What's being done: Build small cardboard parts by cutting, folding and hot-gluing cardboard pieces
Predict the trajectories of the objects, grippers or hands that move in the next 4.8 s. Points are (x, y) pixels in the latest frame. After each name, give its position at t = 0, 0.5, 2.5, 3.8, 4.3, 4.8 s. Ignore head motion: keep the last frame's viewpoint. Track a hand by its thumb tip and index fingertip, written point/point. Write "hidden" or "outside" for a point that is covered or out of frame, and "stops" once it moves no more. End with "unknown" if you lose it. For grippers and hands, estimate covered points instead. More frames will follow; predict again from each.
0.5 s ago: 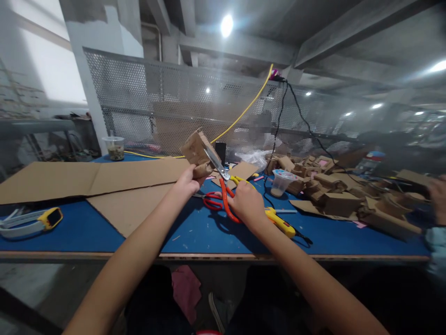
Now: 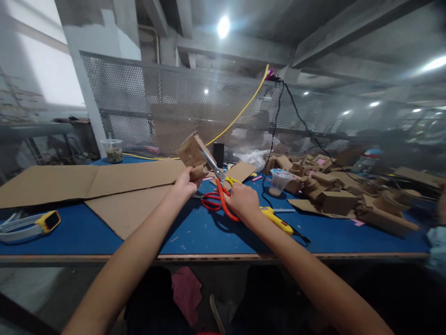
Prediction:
folded cardboard piece with printed lettering: (193, 154) (216, 137) (125, 166) stops
large scissors with red and yellow handles: (222, 182) (241, 181) (243, 186) hidden (196, 197) (196, 197)
left hand: (191, 160)/(195, 163) (166, 140)/(170, 142) (162, 99)/(180, 122) (251, 151)/(261, 160) (248, 132)/(254, 135) (234, 135)/(240, 138)
right hand: (217, 189)/(230, 192) (231, 173)/(231, 190) (252, 187)/(259, 179) unknown

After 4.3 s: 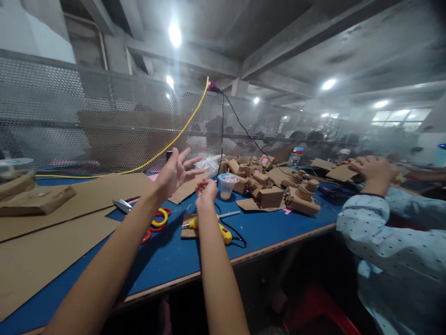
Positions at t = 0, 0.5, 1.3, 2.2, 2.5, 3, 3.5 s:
left hand: (176, 147)/(190, 148) (160, 150)/(176, 151) (153, 159)/(173, 164) (149, 163)/(169, 170) (151, 163)/(172, 168) (149, 162)/(170, 165) (160, 166)/(181, 172)
right hand: (184, 168)/(191, 162) (183, 175)/(183, 177) (188, 172)/(191, 168) (192, 171)/(187, 176) (179, 178)/(181, 175) (186, 176)/(188, 173) (175, 179)/(178, 179)

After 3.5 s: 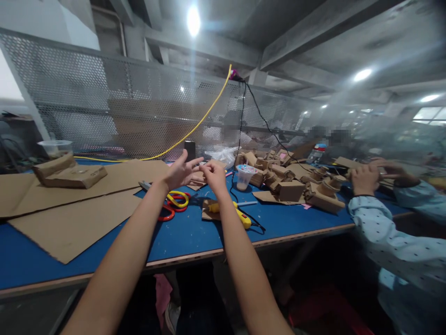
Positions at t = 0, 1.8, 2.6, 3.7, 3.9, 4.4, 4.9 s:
folded cardboard piece with printed lettering: (69, 173) (135, 119) (136, 141) (119, 169) (117, 171) (120, 170) (124, 168)
large scissors with red and yellow handles: (164, 199) (165, 198) (204, 175) (195, 218) (196, 219) (199, 218) (204, 216)
left hand: (185, 150)/(203, 158) (134, 131)/(141, 129) (142, 151)/(145, 151) (160, 164)/(155, 163) (156, 168)/(151, 162) (156, 168)/(150, 161) (161, 174)/(155, 168)
right hand: (197, 164)/(199, 165) (163, 201)/(168, 196) (187, 172)/(194, 179) (165, 233)/(200, 222) (169, 233)/(202, 224) (182, 221)/(205, 224) (183, 227)/(208, 218)

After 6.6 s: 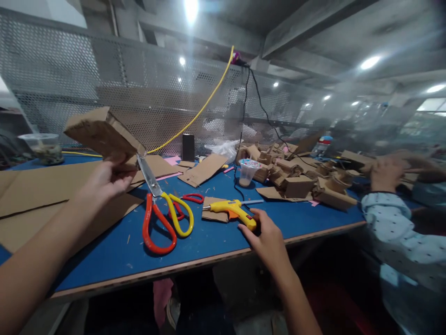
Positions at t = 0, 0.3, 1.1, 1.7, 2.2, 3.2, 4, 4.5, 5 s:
folded cardboard piece with printed lettering: (105, 136) (106, 140) (94, 132) (79, 123) (120, 134) (188, 114) (174, 194) (167, 187) (158, 177)
large scissors with red and yellow handles: (160, 205) (160, 205) (161, 199) (172, 198) (205, 198) (234, 185) (247, 232) (240, 233) (232, 234)
right hand: (244, 221)/(247, 217) (242, 220)/(246, 228) (158, 222)/(165, 213) (149, 208)/(175, 202) (190, 205)/(212, 203) (224, 170)/(229, 202) (245, 235)/(260, 278) unknown

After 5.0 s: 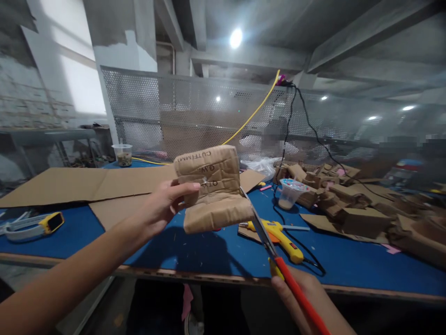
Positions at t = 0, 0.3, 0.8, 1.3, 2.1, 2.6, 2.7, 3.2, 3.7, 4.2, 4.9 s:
folded cardboard piece with printed lettering: (211, 188) (203, 184) (194, 187) (190, 185) (194, 189) (190, 189) (188, 187) (199, 179) (202, 168) (197, 176) (197, 180)
large scissors with red and yellow handles: (275, 259) (271, 260) (265, 258) (265, 259) (264, 261) (264, 255) (267, 254) (270, 243) (270, 230) (250, 227) (246, 221)
left hand: (203, 185)/(203, 178) (195, 184)/(194, 171) (188, 188)/(186, 176) (187, 193)/(178, 181) (186, 192)/(177, 175) (187, 190)/(178, 178) (184, 188)/(176, 174) (194, 178)/(186, 168) (199, 168)/(193, 159) (195, 175)/(191, 168) (194, 179)/(193, 173)
right hand: (268, 275)/(270, 295) (263, 291)/(268, 292) (246, 302)/(266, 274) unknown

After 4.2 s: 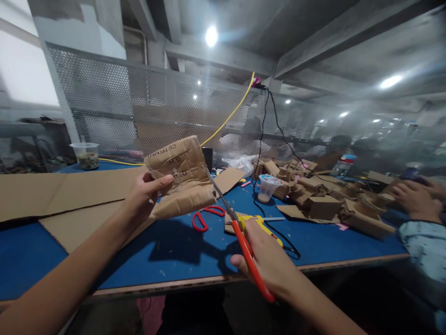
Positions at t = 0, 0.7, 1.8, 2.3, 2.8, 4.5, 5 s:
folded cardboard piece with printed lettering: (181, 177) (182, 182) (171, 173) (187, 187) (189, 190) (191, 192) (184, 182)
large scissors with red and yellow handles: (237, 225) (232, 219) (239, 225) (230, 219) (233, 218) hidden hidden
left hand: (179, 176)/(174, 169) (178, 181)/(176, 174) (167, 173)/(166, 169) (176, 185)/(177, 174) (181, 188)/(180, 178) (182, 189)/(179, 179) (181, 193)/(172, 181)
right hand: (225, 252)/(235, 236) (223, 231)/(236, 241) (231, 254)/(234, 247) (214, 238)/(224, 230) (222, 228)/(229, 233) unknown

